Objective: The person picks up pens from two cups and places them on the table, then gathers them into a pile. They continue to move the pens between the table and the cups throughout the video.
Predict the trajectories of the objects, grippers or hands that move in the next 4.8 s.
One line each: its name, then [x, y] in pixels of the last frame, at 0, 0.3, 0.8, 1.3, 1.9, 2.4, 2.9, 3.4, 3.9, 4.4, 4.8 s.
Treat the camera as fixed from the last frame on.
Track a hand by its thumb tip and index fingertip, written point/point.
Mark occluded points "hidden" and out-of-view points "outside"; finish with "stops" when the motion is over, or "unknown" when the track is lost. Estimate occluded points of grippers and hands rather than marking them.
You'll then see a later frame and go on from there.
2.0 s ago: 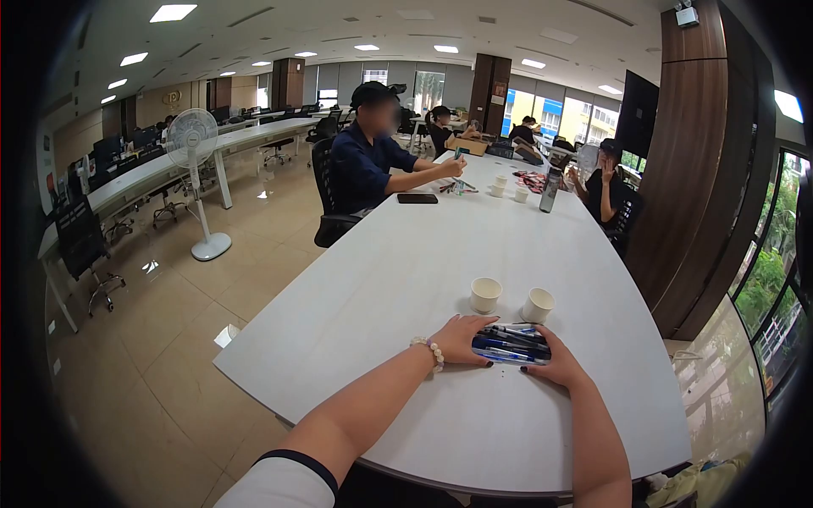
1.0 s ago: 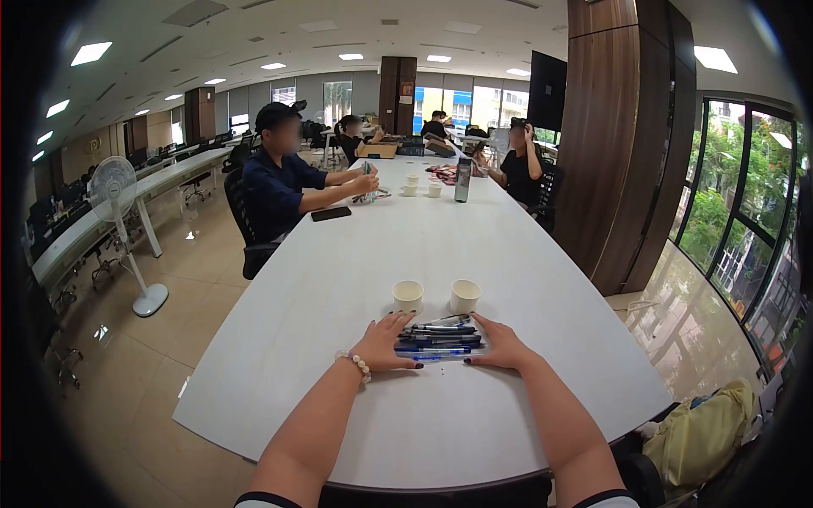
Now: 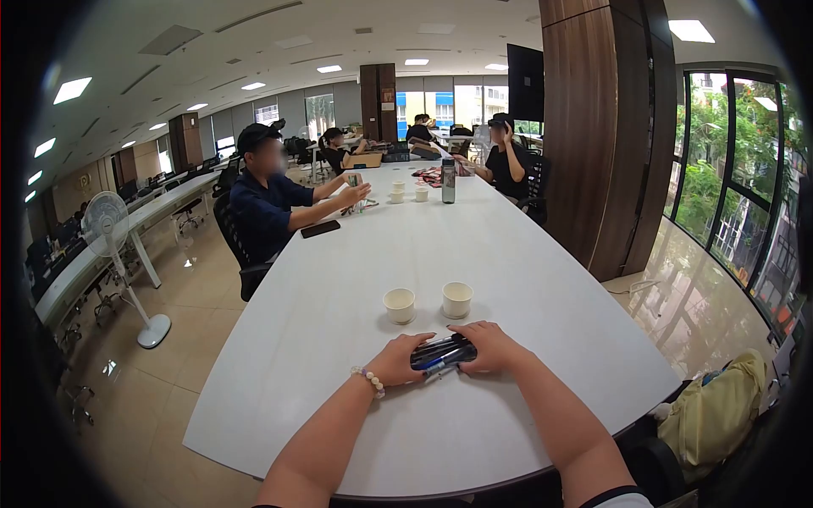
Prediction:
bunch of blue and black pens: [441, 354] [443, 350] [442, 349] [445, 347] [438, 344] [440, 345] [442, 342] [446, 344] [457, 346] stops
left hand: [428, 375]/[432, 336] [425, 365]/[428, 337] [424, 357]/[419, 328] [438, 350]/[418, 320] [429, 371]/[413, 324] [429, 371]/[421, 325] [427, 367]/[413, 319] [429, 366]/[416, 321] [436, 374]/[423, 328] unknown
right hand: [464, 368]/[454, 326] [473, 362]/[460, 338] [465, 346]/[462, 329] [464, 330]/[469, 309] [450, 369]/[459, 320] [464, 367]/[463, 341] [466, 349]/[460, 328] [471, 330]/[470, 315] unknown

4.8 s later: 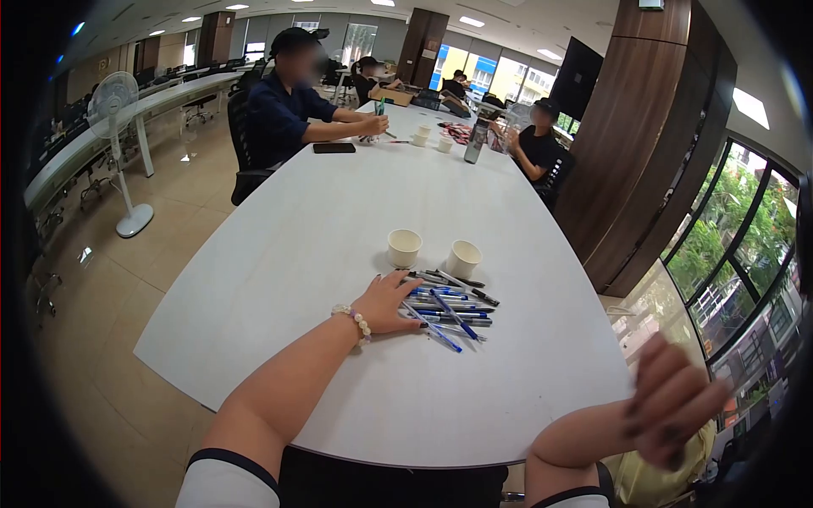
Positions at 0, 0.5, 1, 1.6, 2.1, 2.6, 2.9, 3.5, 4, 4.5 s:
right hand: [664, 461]/[661, 437] [503, 462]/outside outside outside outside outside outside [612, 499]/[594, 495] [522, 492]/[527, 485] [514, 226]/[552, 182]

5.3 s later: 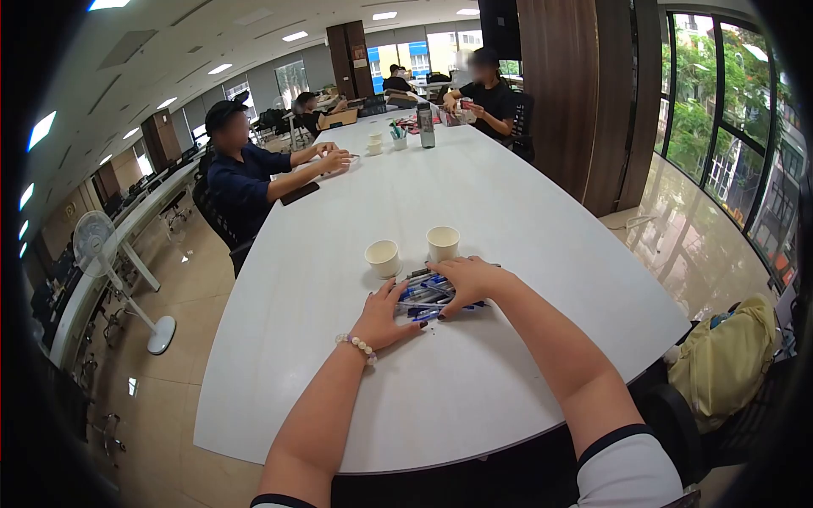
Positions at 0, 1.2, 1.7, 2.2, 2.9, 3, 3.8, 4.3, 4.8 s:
left hand: [418, 328]/[404, 282] [422, 329]/[420, 292] stops
right hand: [448, 320]/[432, 266] [480, 233]/[486, 190] [524, 492]/[420, 486] outside outside outside/[410, 498] [614, 504]/[489, 507] [628, 495]/[511, 506] [624, 495]/outside

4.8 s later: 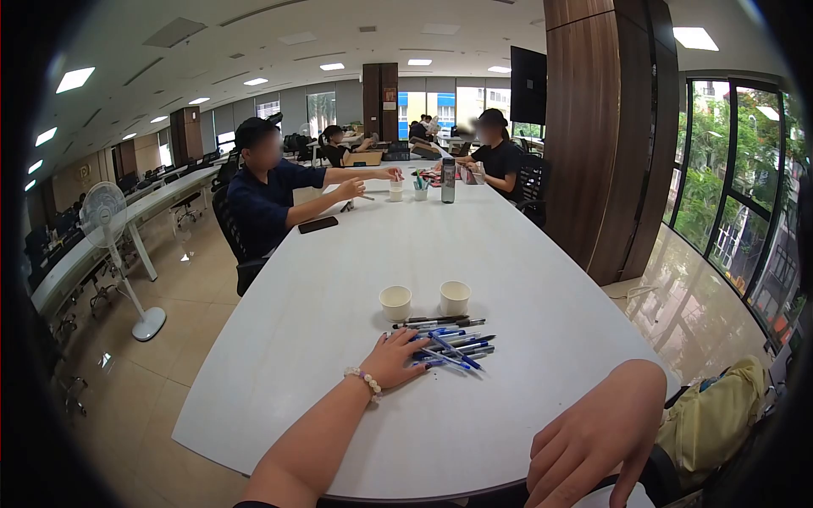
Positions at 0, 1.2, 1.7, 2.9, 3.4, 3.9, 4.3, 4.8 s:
right hand: outside [432, 394]/[419, 349] [471, 362]/[475, 315] [459, 368]/[459, 319] [444, 362]/[434, 321] [445, 345]/[436, 327] [484, 332]/[484, 304] [519, 309]/[522, 288]

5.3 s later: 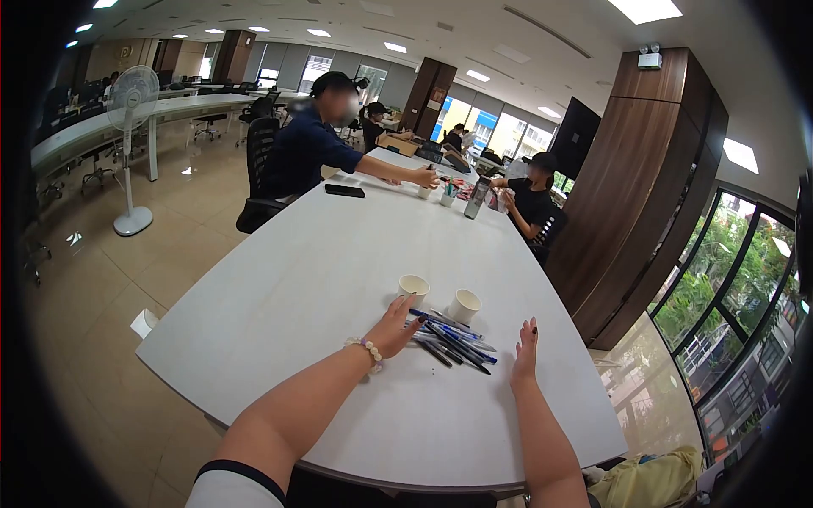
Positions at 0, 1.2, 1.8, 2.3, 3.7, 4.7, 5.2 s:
bunch of blue and black pens: [451, 340] [430, 332] [434, 345] stops
long black pencil: [459, 349] hidden [463, 361] [445, 410] stops
left hand: [423, 319]/[410, 295] [425, 330]/[409, 296] [424, 319]/[403, 288] [427, 321]/[413, 296] [419, 366]/[422, 318] [419, 362]/[425, 317] [422, 348]/[429, 313]
right hand: [533, 327]/[533, 319] [426, 352]/[438, 310] [436, 344]/[429, 320] [484, 350]/[494, 326] [452, 378]/[460, 329] [453, 378]/[458, 339] [465, 351]/[467, 332]

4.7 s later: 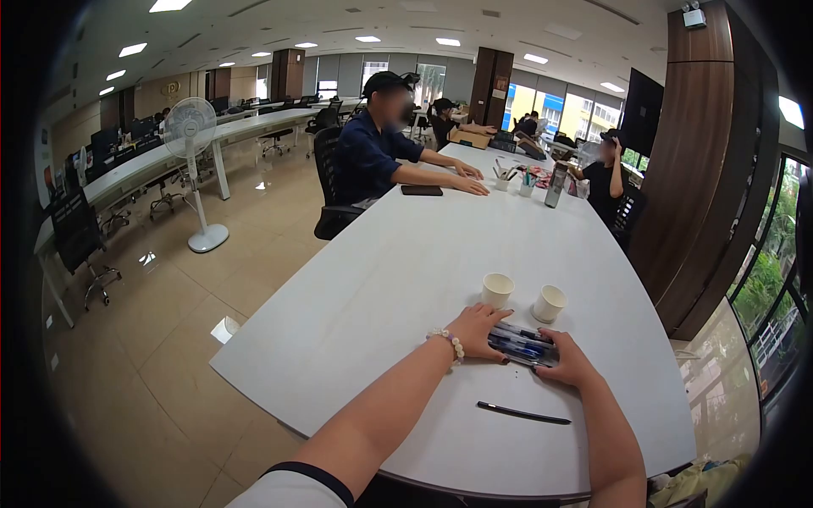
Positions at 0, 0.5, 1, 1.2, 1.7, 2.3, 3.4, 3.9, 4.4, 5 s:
long black pencil: [523, 414] [523, 414] [523, 414] [523, 414] [528, 393] [582, 327] [599, 338] [604, 330] [593, 321] [572, 302]
left hand: [502, 360]/[509, 314] [506, 346]/[514, 310] [492, 372]/[511, 319] [492, 371]/[507, 318] [496, 361]/[509, 320] [501, 353]/[507, 336] [507, 360]/[513, 340] [502, 356]/[505, 342] [499, 353]/[505, 341] [505, 344]/[505, 337]
right hand: [535, 375]/[542, 335] [549, 347]/[551, 328] [594, 347]/[601, 329] [565, 367]/[577, 338] [529, 402]/[534, 393] [573, 355]/[577, 328] [590, 340]/[595, 327] [606, 333]/[604, 327] [610, 330]/[602, 323] [579, 312]/[585, 298]

